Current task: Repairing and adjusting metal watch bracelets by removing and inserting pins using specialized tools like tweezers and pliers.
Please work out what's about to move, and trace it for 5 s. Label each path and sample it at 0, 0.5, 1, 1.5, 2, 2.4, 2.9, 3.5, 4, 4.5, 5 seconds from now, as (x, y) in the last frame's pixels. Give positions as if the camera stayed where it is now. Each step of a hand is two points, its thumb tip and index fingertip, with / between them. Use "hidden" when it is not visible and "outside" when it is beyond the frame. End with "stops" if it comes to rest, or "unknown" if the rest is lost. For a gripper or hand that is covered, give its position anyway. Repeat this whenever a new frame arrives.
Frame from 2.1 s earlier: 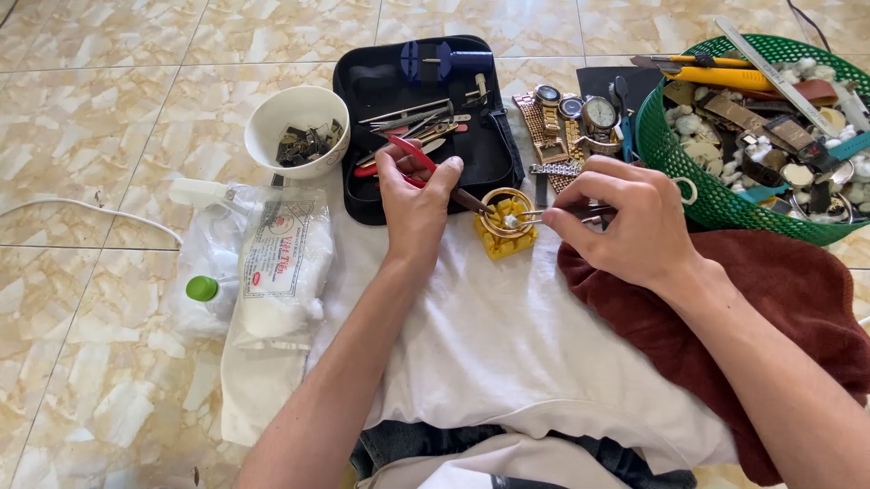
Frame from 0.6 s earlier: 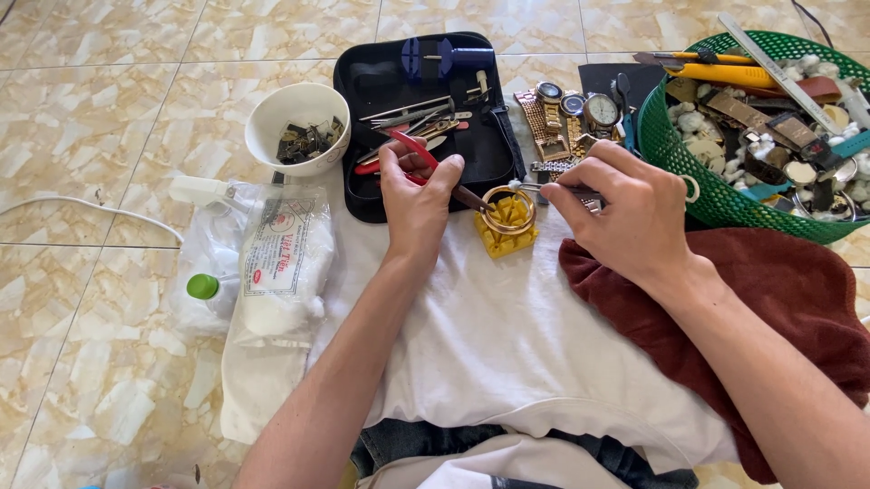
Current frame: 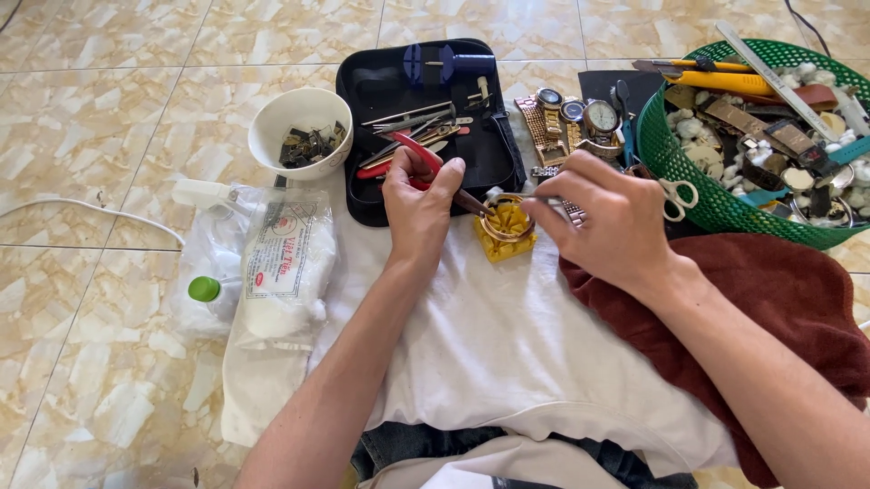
metal tweezers: (541, 200) (556, 201) (566, 181) (586, 201) (546, 175) (571, 173) (535, 176) (538, 176) (564, 198) (571, 214) (574, 208)
small cotton wad: (492, 194) (514, 200) (518, 175) (546, 199) (502, 168) (492, 174) (492, 174) (495, 165) (520, 185) (525, 203) (527, 192)
left hand: (461, 163)/(441, 160) (460, 165)/(440, 162) (459, 156)/(438, 161) (448, 163)/(439, 163) (456, 161)/(437, 158) (458, 161)/(437, 157) (457, 162)/(437, 158) (456, 162)/(437, 160) (453, 162)/(436, 158) (449, 160)/(425, 155) (458, 155)/(419, 151)
right hand: (534, 195)/(539, 200) (556, 197)/(563, 202) (559, 177)/(567, 179) (587, 189)/(613, 200) (538, 170)/(558, 182) (557, 173)/(573, 177) (523, 180)/(535, 177) (530, 178)/(538, 177) (555, 199)/(561, 197) (566, 213)/(569, 213) (567, 203)/(571, 204)

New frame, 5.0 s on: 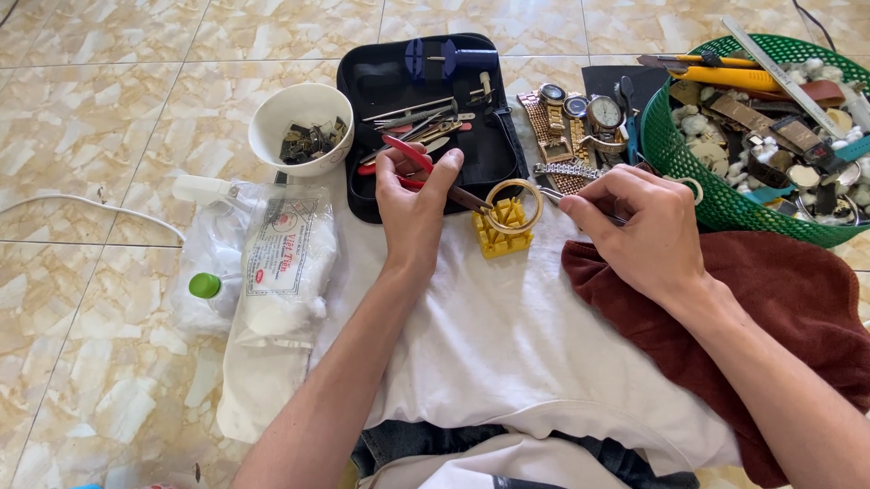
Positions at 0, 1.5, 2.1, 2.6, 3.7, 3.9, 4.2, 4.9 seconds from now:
red-handled pliers: (431, 174) (429, 185) (425, 181) (417, 169) (392, 152) (394, 155) (388, 170) (421, 187)
metal tweezers: (578, 205) (552, 223) (552, 223) (553, 222) (569, 213) stops
small cotton wad: (530, 189) (502, 218) (500, 220) (500, 218) (523, 211) (522, 211) (522, 210) hidden
left hand: (460, 152)/(421, 147) (459, 163)/(411, 155) (410, 161)/(378, 150) (407, 141)/(400, 144) (414, 149)/(398, 116) (422, 151)/(393, 116) (415, 169)/(330, 118) (420, 149)/(394, 147)
right hand: (571, 200)/(574, 201) (548, 228)/(552, 227) (545, 231)/(547, 228) (543, 230)/(545, 227) (569, 214)/(572, 216) (567, 217)/(570, 219) stops

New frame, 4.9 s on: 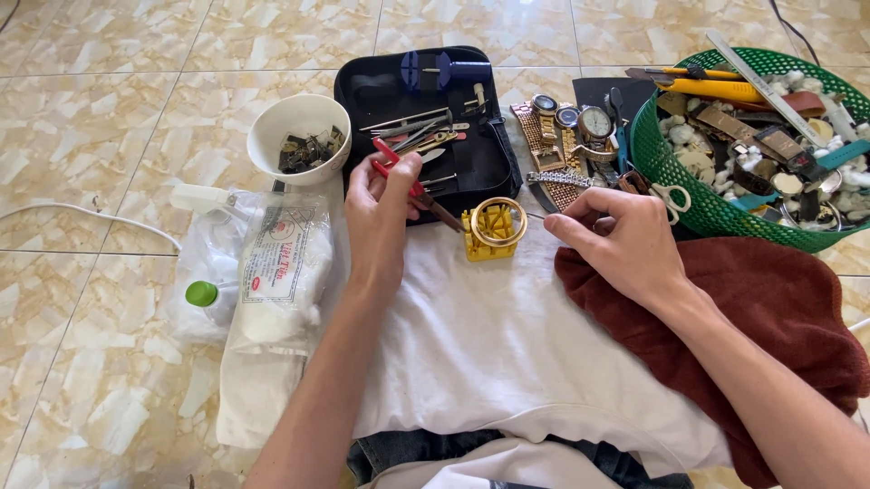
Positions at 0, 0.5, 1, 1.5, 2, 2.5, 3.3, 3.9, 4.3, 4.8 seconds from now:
gold watch case ring: (498, 221) (495, 223) (494, 225) (487, 232) (482, 236) (477, 238) (485, 237) (486, 235) (489, 232) (495, 227)
metal tweezers: (563, 220) (561, 222) (561, 225) (557, 236) (553, 240) (548, 242) (549, 239) (536, 235) stops
left hand: (417, 156)/(392, 154) (404, 164)/(381, 165) (409, 169)/(387, 169) (414, 165)/(389, 170) (397, 166)/(379, 174) (401, 173)/(379, 176) (399, 169)/(379, 175) stops
right hand: (556, 223)/(561, 224) (556, 225)/(560, 225) (555, 227)/(559, 229) (550, 235)/(554, 239) (545, 241)/(550, 243) (538, 242)/(541, 247) stops

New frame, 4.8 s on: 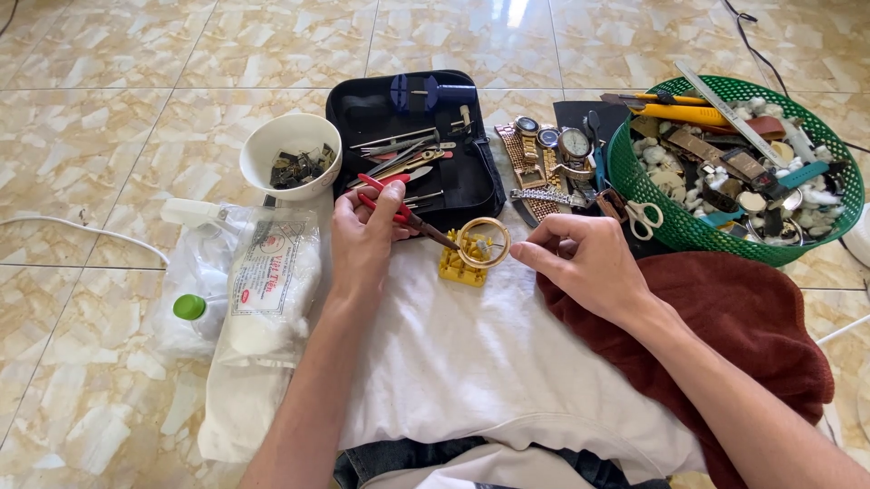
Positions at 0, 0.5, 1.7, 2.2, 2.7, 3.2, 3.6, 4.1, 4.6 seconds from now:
red-handled pliers: (405, 215) (390, 207) (402, 208) (400, 208) (402, 207) (400, 207) (415, 199) stops
gold watch case ring: (483, 242) (473, 239) (464, 250) (463, 251) (467, 250) (467, 250) (479, 249) stops
metal tweezers: (527, 249) (519, 251) (526, 257) (526, 261) (526, 257) (527, 242) (522, 223) (509, 218) (513, 223)
small cotton wad: (483, 246) (470, 250) (471, 263) (470, 263) (473, 264) (480, 235) (478, 215) (466, 215) (470, 221)
left hand: (396, 183)/(377, 189) (379, 177)/(363, 184) (404, 176)/(368, 182) (393, 172)/(371, 179) (393, 177)/(368, 181) (392, 176)/(370, 180) (412, 170)/(395, 172) (408, 169)/(392, 173) (407, 175)/(388, 177)
right hand: (522, 253)/(524, 257) (508, 255)/(514, 257) (522, 265)/(529, 271) (519, 267)/(525, 273) (517, 259)/(521, 258) (520, 246)/(521, 247) (517, 226)/(515, 226) (503, 215)/(495, 216) (504, 221)/(501, 223)

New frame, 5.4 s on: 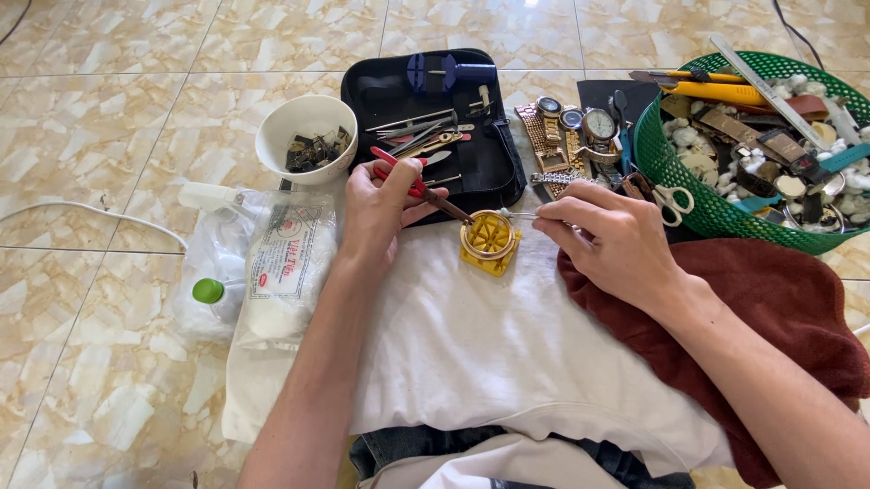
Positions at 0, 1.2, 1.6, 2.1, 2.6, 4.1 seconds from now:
metal tweezers: (549, 217) (532, 250) (545, 246) (547, 244) (547, 243) (545, 219)
small cotton wad: (504, 213) (484, 253) (498, 248) (501, 247) (504, 245) (502, 214)
right hand: (543, 217)/(541, 222) (525, 243)/(525, 253) (540, 242)/(540, 249) (537, 240)/(544, 251) (540, 238)/(547, 249) (537, 217)/(540, 224)

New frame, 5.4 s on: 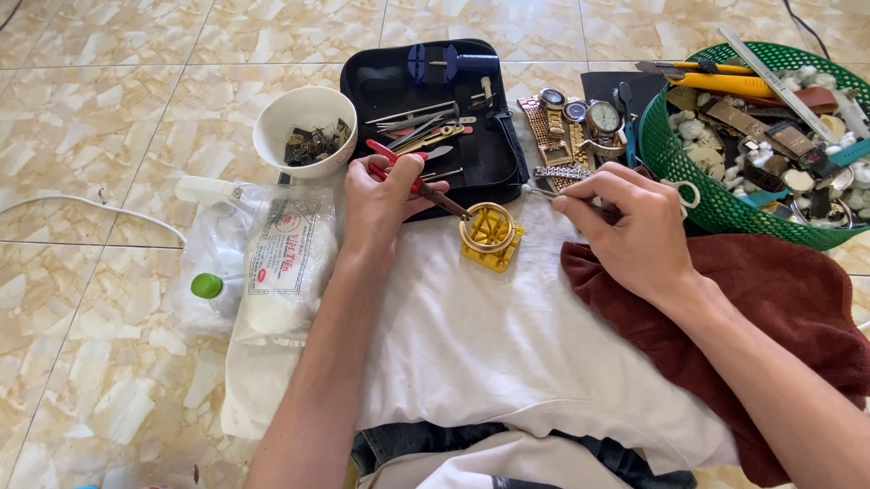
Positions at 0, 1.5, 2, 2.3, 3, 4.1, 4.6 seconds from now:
metal tweezers: (563, 198) (561, 210) (544, 201) (546, 192) (521, 210) (548, 206) (549, 216)
small cotton wad: (523, 186) (506, 191) (505, 192) (507, 185) (476, 205) (503, 199) (503, 216)
right hand: (559, 198)/(562, 196) (556, 216)/(559, 210) (538, 205)/(536, 198) (543, 195)/(541, 191) (517, 203)/(515, 207) (546, 202)/(544, 209) (542, 209)/(546, 218)

